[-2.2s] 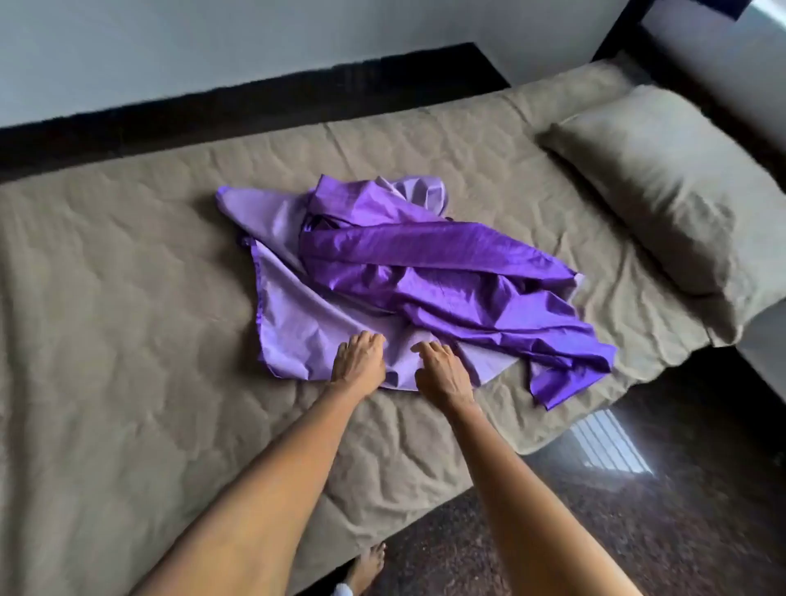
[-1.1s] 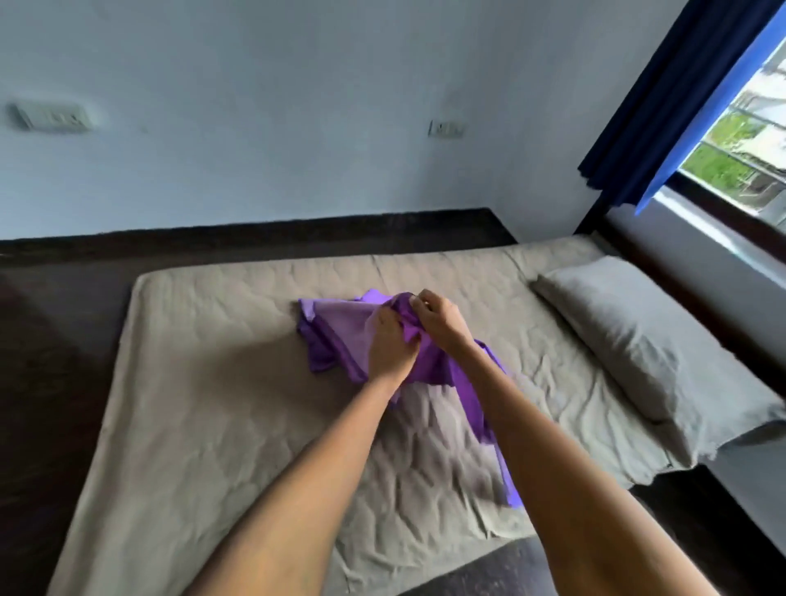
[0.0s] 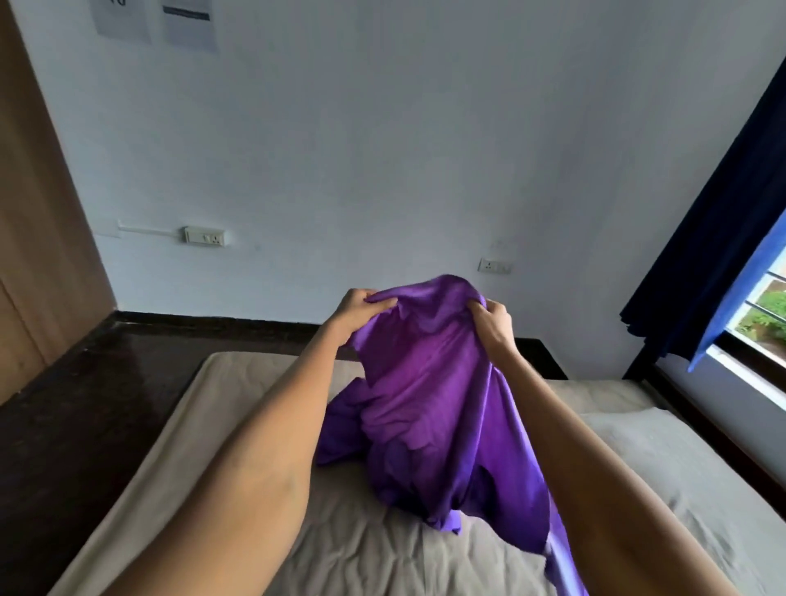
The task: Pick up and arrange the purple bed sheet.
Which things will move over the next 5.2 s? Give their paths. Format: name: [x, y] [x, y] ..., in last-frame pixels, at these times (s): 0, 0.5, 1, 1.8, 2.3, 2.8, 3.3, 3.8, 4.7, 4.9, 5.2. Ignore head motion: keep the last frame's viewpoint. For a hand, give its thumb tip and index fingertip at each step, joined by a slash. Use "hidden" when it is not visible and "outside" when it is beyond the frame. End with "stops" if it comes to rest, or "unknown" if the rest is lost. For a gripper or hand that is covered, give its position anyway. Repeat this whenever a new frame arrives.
purple satin bed sheet: [432, 406] [437, 417] [426, 408] [416, 388] [421, 408] [414, 398] [424, 413] [432, 417] [427, 402] [436, 409] [425, 441]
left hand: [395, 301]/[394, 306] [457, 291]/[451, 312] [365, 247]/[365, 271] [379, 230]/[378, 247] [448, 301]/[444, 292] [375, 253]/[367, 264] [438, 274]/[433, 273] [453, 283]/[456, 282] [452, 289]/[442, 251] [446, 278]/[439, 280] [430, 314]/[429, 313]
right hand: [470, 303]/[465, 316] [448, 301]/[451, 301] [488, 359]/[493, 376] [456, 351]/[470, 362] [441, 271]/[440, 276] [471, 313]/[488, 329] [435, 268]/[440, 273] [439, 288]/[449, 291] [435, 255]/[432, 262] [450, 274]/[453, 277] [477, 370]/[487, 364]

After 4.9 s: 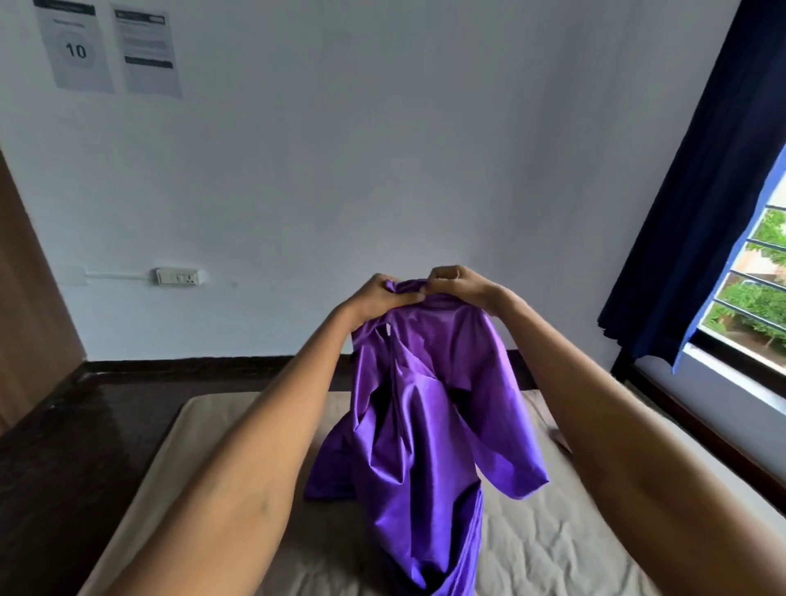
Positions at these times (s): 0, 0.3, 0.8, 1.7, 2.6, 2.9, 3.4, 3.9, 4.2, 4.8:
purple satin bed sheet: [424, 436] [417, 471] [423, 497] [419, 478] [416, 484] [414, 480] [421, 478] [419, 497] [419, 500] [424, 493]
left hand: [421, 303]/[415, 306] [409, 340]/[408, 339] [430, 402]/[423, 390] [417, 367]/[415, 365] [415, 387]/[418, 383] [425, 390]/[431, 389] [424, 342]/[429, 373] [441, 390]/[447, 377] [449, 397]/[456, 393] [423, 364]/[431, 361]
right hand: [425, 300]/[428, 302] [461, 392]/[471, 384] [425, 392]/[433, 389] [443, 388]/[443, 384] [477, 396]/[492, 383] [473, 349]/[462, 349] [446, 335]/[438, 333] [440, 354]/[441, 367] [451, 368]/[444, 364] [439, 351]/[442, 364]

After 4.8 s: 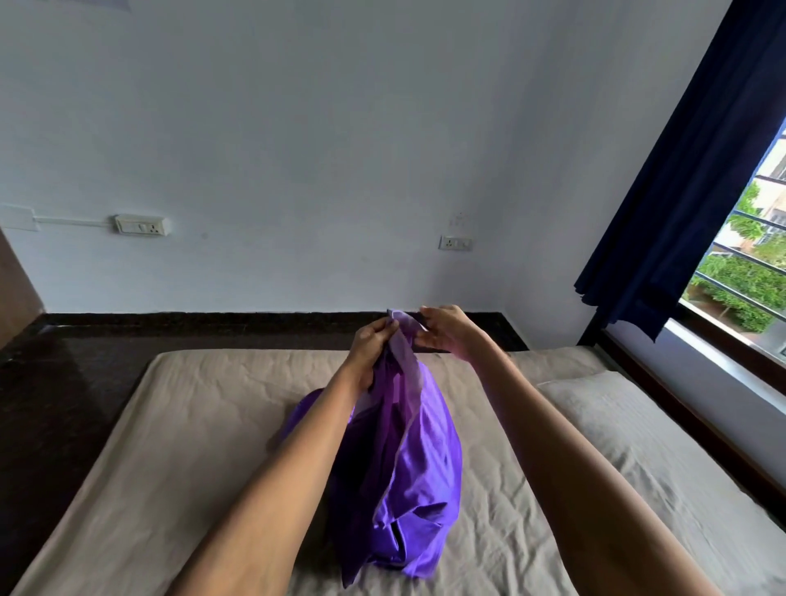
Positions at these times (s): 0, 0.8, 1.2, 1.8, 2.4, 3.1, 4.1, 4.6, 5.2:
left hand: [399, 326]/[408, 323] [387, 297]/[388, 299] [387, 323]/[382, 318] [392, 323]/[399, 309] [408, 289]/[408, 294] [409, 304]/[418, 303] [425, 279]/[426, 273] [430, 284]/[419, 297] [414, 255]/[407, 264]
right hand: [417, 313]/[420, 326] [397, 299]/[403, 321] [400, 326]/[405, 332] [398, 330]/[417, 329] [396, 304]/[395, 312] [432, 282]/[432, 286] [435, 304]/[414, 291] [445, 305]/[439, 289] [416, 346]/[432, 355]

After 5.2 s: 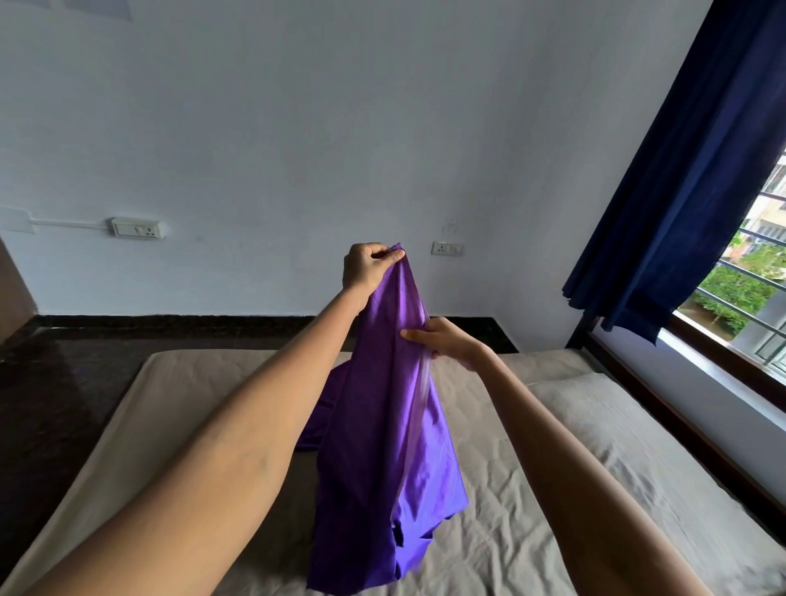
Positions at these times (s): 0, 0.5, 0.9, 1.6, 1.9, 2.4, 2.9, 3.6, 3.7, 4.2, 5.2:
purple satin bed sheet: [387, 436] [379, 447] [372, 439] [374, 431] [368, 429] [365, 433] [364, 434] [367, 437] [369, 436] [367, 412] [359, 408]
left hand: [400, 252]/[393, 261] [403, 269]/[401, 267] [392, 258]/[387, 259] [335, 255]/[322, 273] [319, 259]/[309, 276] [323, 262]/[318, 278] [325, 265]/[318, 280] [390, 325]/[387, 293] [385, 320]/[382, 305] [354, 248]/[340, 258] [347, 251]/[328, 255]
right hand: [401, 338]/[416, 347] [384, 281]/[383, 285] [375, 294]/[376, 311] [391, 330]/[394, 347] [390, 322]/[404, 333] [400, 321]/[405, 329] [402, 326]/[396, 323] [383, 297]/[380, 299] [384, 294]/[380, 293] [382, 294]/[391, 306] [361, 290]/[373, 268]

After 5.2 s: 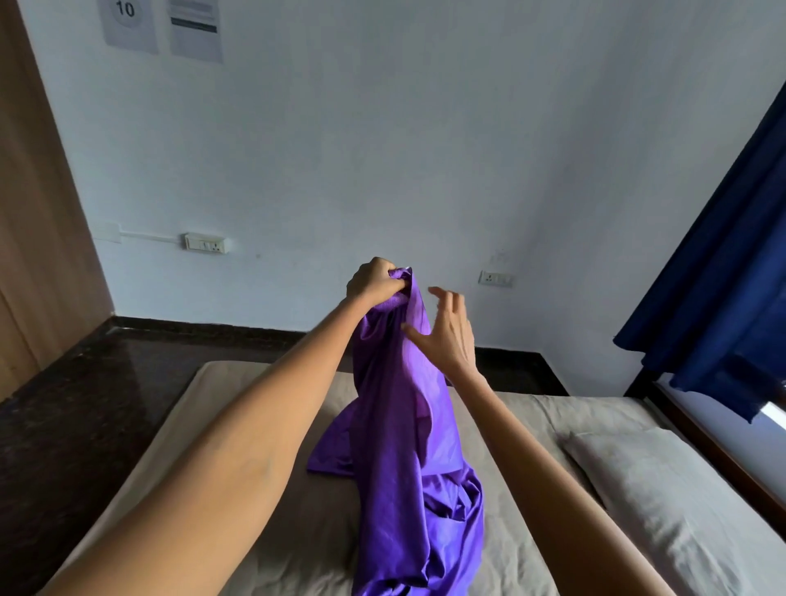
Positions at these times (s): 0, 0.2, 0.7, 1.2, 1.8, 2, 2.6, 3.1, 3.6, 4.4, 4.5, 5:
purple satin bed sheet: [405, 449] [403, 456] [400, 461] [406, 458] [407, 438] [406, 434] [396, 450] [396, 454] [394, 458] [385, 456] [384, 457] [381, 461]
left hand: [404, 283]/[385, 287] [401, 287]/[385, 292] [409, 311]/[397, 308] [421, 305]/[411, 303] [385, 269]/[375, 264] [371, 267]/[362, 264] [398, 283]/[390, 281] [401, 289]/[395, 283] [395, 293]/[390, 286] [375, 283]/[370, 279] [382, 289]/[378, 284] [370, 299]/[372, 292]
right hand: [416, 324]/[429, 302] [417, 315]/[423, 303] [457, 335]/[440, 338] [440, 313]/[430, 334] [420, 325]/[404, 336] [456, 346]/[441, 356] [412, 310]/[410, 327] [416, 323]/[411, 314] [417, 338]/[418, 345] [404, 366]/[410, 371] [395, 337]/[396, 332] [388, 364]/[404, 369]

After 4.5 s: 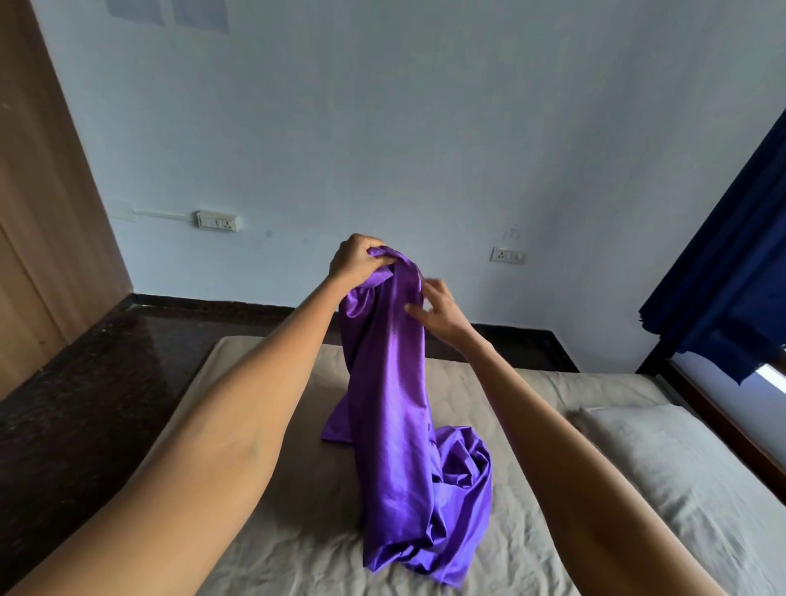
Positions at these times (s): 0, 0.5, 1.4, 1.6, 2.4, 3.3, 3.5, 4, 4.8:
left hand: [394, 262]/[390, 257] [383, 271]/[384, 265] [384, 278]/[381, 272] [381, 279]/[375, 274] [343, 261]/[336, 260] [361, 258]/[359, 253] [364, 261]/[362, 257] [363, 259]/[358, 255] [371, 257]/[367, 252]
right hand: [407, 309]/[409, 305] [400, 336]/[416, 341] [381, 327]/[403, 318] [399, 355]/[424, 343] [423, 363]/[423, 362] [430, 341]/[434, 339] [428, 364]/[428, 364] [447, 357]/[431, 336] [426, 357]/[413, 321]

